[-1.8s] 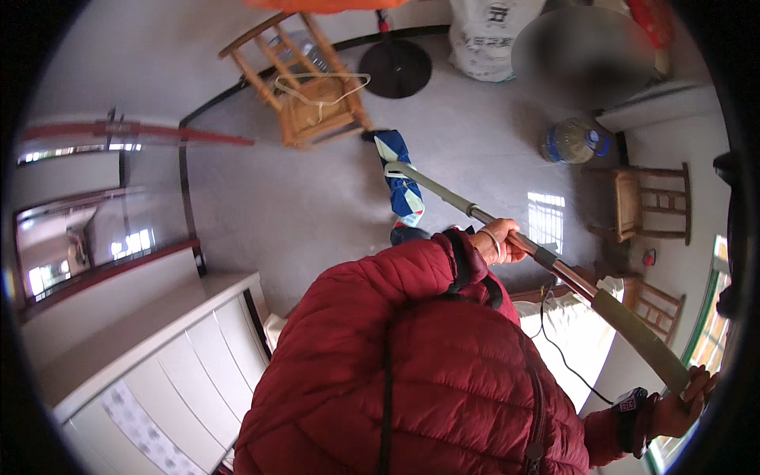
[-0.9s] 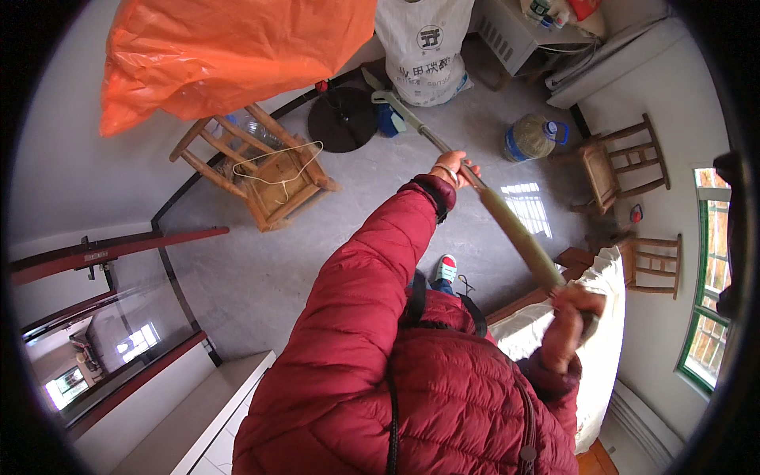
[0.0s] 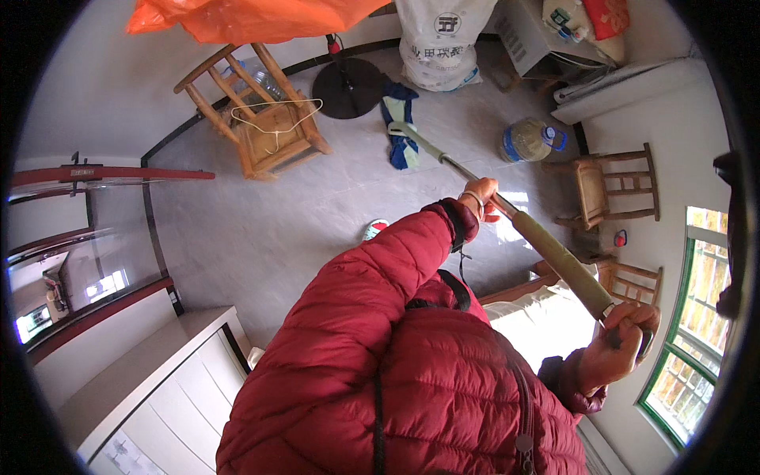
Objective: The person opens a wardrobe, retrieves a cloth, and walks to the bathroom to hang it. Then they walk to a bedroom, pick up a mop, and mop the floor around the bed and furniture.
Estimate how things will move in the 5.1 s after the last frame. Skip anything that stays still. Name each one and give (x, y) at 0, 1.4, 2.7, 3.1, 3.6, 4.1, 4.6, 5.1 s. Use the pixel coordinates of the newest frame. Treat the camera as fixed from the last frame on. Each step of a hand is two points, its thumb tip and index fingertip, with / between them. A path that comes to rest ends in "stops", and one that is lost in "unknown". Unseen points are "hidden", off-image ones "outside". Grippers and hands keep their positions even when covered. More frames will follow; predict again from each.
flat mop with green handle and blue cloth: (489, 196) (308, 267) (194, 280) (198, 273) (192, 276) (194, 280) (198, 289) (210, 310)
small wooden chair: (264, 121) (264, 121) (264, 121) (264, 121) (264, 121) (272, 113) (264, 131) (262, 176)
pale wire clothes hanger: (275, 119) (275, 119) (275, 118) (285, 119) (224, 82) (236, 75) (233, 110) (272, 175)
left hand: (497, 188)/(495, 194) (338, 242)/(339, 248) (197, 320)/(207, 306) (195, 319)/(209, 310) (198, 320)/(208, 308) (205, 317)/(213, 306) (208, 318)/(215, 307) (218, 327)/(224, 318)
right hand: (627, 324)/(629, 321) (447, 288)/(446, 283) (295, 100)/(298, 98) (294, 105)/(291, 100) (240, 64)/(237, 64) (240, 50)/(236, 47) (238, 90)/(235, 79) (242, 168)/(232, 156)

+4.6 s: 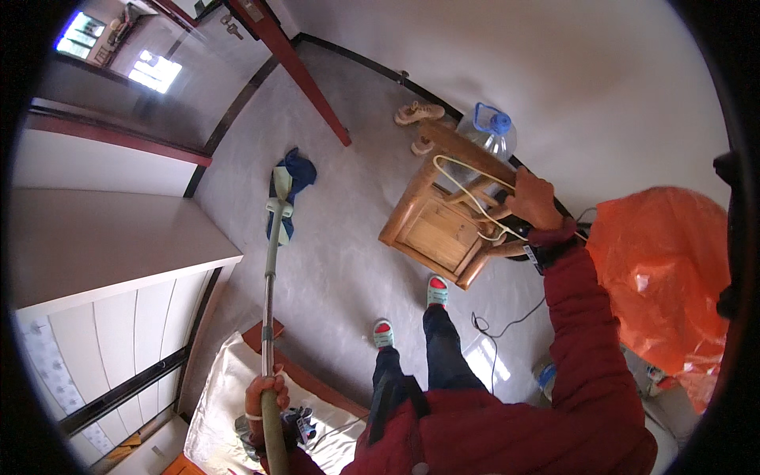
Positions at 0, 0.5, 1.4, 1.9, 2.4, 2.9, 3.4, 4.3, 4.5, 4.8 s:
flat mop with green handle and blue cloth: (268, 327) (266, 357) (267, 352) (325, 373) (349, 371) (361, 370) (357, 339) (328, 326) (396, 349) (514, 356)
small wooden chair: (457, 214) (416, 253) (508, 375) (540, 361) (553, 338) (557, 341) (550, 348) stops
pale wire clothes hanger: (481, 196) (450, 316) (528, 399) (575, 378) (598, 330) (594, 345) (560, 371) (560, 371) hidden hidden
left hand: (266, 379)/(279, 368) (265, 383)/(276, 376) (262, 372)/(274, 367) (318, 394)/(327, 386) (339, 417)/(344, 409) (357, 406)/(359, 399) (359, 347)/(366, 342) (329, 272)/(326, 276) (384, 283)/(383, 288) (496, 300)/(498, 303)
right hand: (512, 197)/(521, 182) (445, 295)/(449, 271) (538, 416)/(551, 405) (588, 385)/(599, 372) (616, 333)/(622, 326) (621, 341)/(630, 333) (586, 384)/(589, 382) (440, 465)/(432, 468) outside unknown

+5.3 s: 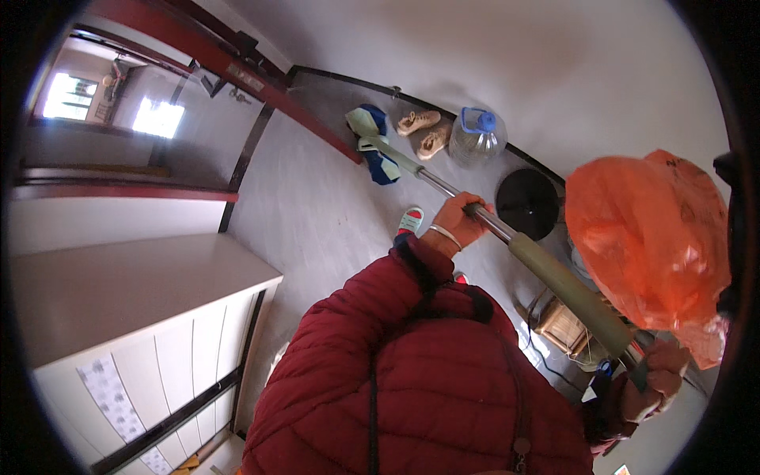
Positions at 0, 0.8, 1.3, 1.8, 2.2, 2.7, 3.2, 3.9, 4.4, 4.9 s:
flat mop with green handle and blue cloth: (475, 211) (313, 85) (326, 91) (336, 97) (374, 112) (461, 222) (473, 285) (347, 247) (396, 282) (501, 356)
left hand: (472, 195)/(476, 198) (333, 94)/(330, 101) (344, 106)/(343, 110) (354, 114)/(351, 118) (393, 125)/(393, 130) (468, 209)/(467, 213) (502, 277)/(500, 285) (362, 235)/(362, 238) (420, 272)/(423, 275) (541, 351)/(543, 349)
right hand: (652, 389)/(646, 381) (322, 111)/(316, 102) (334, 101)/(330, 95) (363, 114)/(355, 109) (455, 140)/(441, 139) (580, 319)/(567, 318) (608, 363)/(610, 368) (417, 316)/(421, 300) (494, 373)/(492, 349) (614, 435)/(619, 416)

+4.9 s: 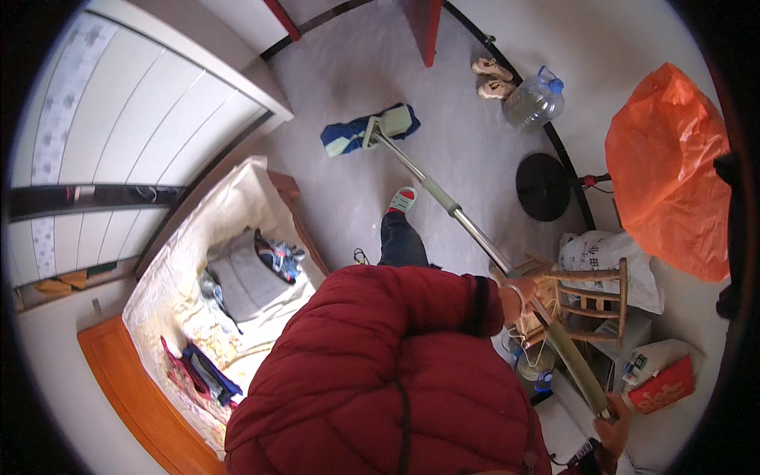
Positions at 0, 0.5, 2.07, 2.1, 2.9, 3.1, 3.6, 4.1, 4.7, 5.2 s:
flat mop with green handle and blue cloth: (493, 253) (470, 311) (340, 93) (338, 90) (286, 70) (290, 59) (318, 50) (348, 99) (335, 104) (308, 62)
left hand: (529, 284)/(530, 286) (510, 322)/(511, 325) (370, 117)/(367, 119) (369, 114)/(367, 115) (315, 91)/(310, 94) (316, 81)/(314, 84) (348, 71)/(343, 73) (389, 120)/(383, 122) (366, 130)/(364, 134) (331, 82)/(330, 86)
right hand: (600, 422)/(612, 394) (595, 436)/(607, 404) (387, 149)/(393, 135) (385, 143)/(391, 130) (279, 81)/(298, 82) (283, 71)/(300, 73) (306, 81)/(325, 75) (459, 144)/(500, 150) (374, 167)/(388, 149) (294, 93)/(309, 87)

